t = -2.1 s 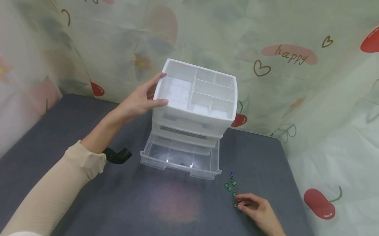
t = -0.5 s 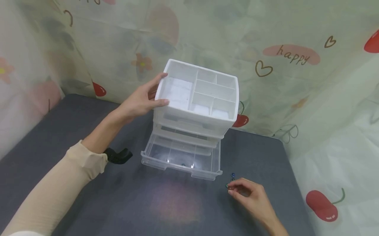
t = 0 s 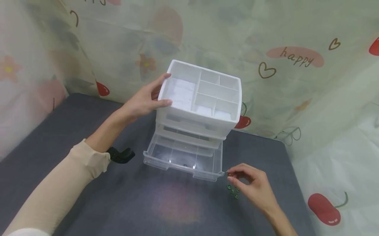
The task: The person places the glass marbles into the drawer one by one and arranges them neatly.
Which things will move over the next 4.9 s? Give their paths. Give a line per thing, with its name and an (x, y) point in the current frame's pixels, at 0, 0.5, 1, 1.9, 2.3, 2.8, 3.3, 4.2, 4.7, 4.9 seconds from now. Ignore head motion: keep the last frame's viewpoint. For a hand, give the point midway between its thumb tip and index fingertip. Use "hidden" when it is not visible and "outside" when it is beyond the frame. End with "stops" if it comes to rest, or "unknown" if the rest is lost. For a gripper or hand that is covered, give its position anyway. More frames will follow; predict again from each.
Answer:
dark amber glass marble: (229, 174) (214, 158) (198, 148) (179, 149) (178, 150) (177, 151) (182, 157) (189, 166) stops
right hand: (227, 174) (213, 159) (198, 149) (179, 148) (178, 150) (179, 151) (180, 149) (208, 148) (226, 158) (230, 164)

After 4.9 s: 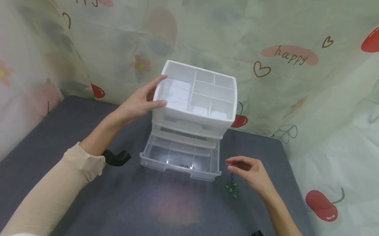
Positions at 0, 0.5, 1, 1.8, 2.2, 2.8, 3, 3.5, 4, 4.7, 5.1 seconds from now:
green glass marble: (235, 195) (235, 195) (235, 195) (235, 195) (234, 196) (237, 192) (236, 188) (234, 178) (229, 171) (217, 160) (209, 155)
right hand: (227, 163) (234, 174) (236, 183) (233, 193) (232, 192) (235, 189) (235, 186) (232, 176) (228, 169) (217, 159) (211, 155)

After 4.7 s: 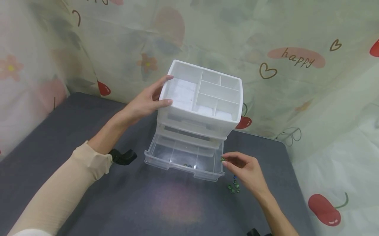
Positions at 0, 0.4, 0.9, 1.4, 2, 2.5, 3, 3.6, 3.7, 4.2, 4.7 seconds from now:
green glass marble: (223, 159) (216, 154) (206, 148) (196, 144) (184, 142) (182, 143) (181, 146) (179, 148) (179, 149) (177, 151) (183, 163)
right hand: (222, 159) (215, 155) (207, 149) (196, 145) (185, 142) (183, 143) (182, 147) (180, 149) (179, 148) (180, 148) (180, 146)

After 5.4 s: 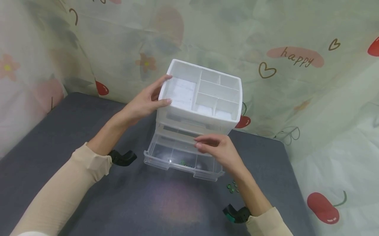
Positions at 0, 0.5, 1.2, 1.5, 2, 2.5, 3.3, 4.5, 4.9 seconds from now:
right hand: (196, 143) (211, 147) (227, 159) (231, 164) (236, 173) (238, 177) (241, 182) (236, 185) (239, 183)

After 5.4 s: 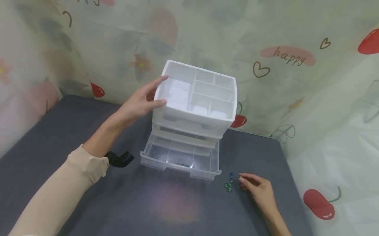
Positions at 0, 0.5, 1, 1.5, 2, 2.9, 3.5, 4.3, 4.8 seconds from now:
dark green glass marble: (240, 176) (240, 167) (235, 160) (225, 152) (214, 145) (198, 138) (181, 137) (175, 144) (173, 148)
right hand: (238, 174) (239, 165) (233, 159) (224, 152) (214, 146) (198, 139) (182, 137) (175, 145) (175, 148)

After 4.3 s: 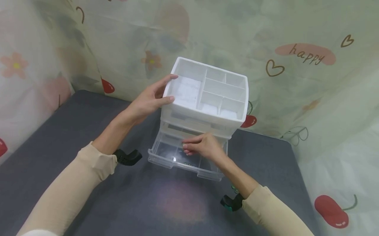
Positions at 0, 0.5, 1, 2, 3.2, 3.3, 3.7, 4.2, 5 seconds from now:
dark green glass marble: (183, 143) (181, 147) (179, 153) (189, 160) stops
right hand: (183, 144) (182, 147) (183, 146) (199, 142) (230, 155) (232, 156) (236, 164) (241, 166) (241, 170)

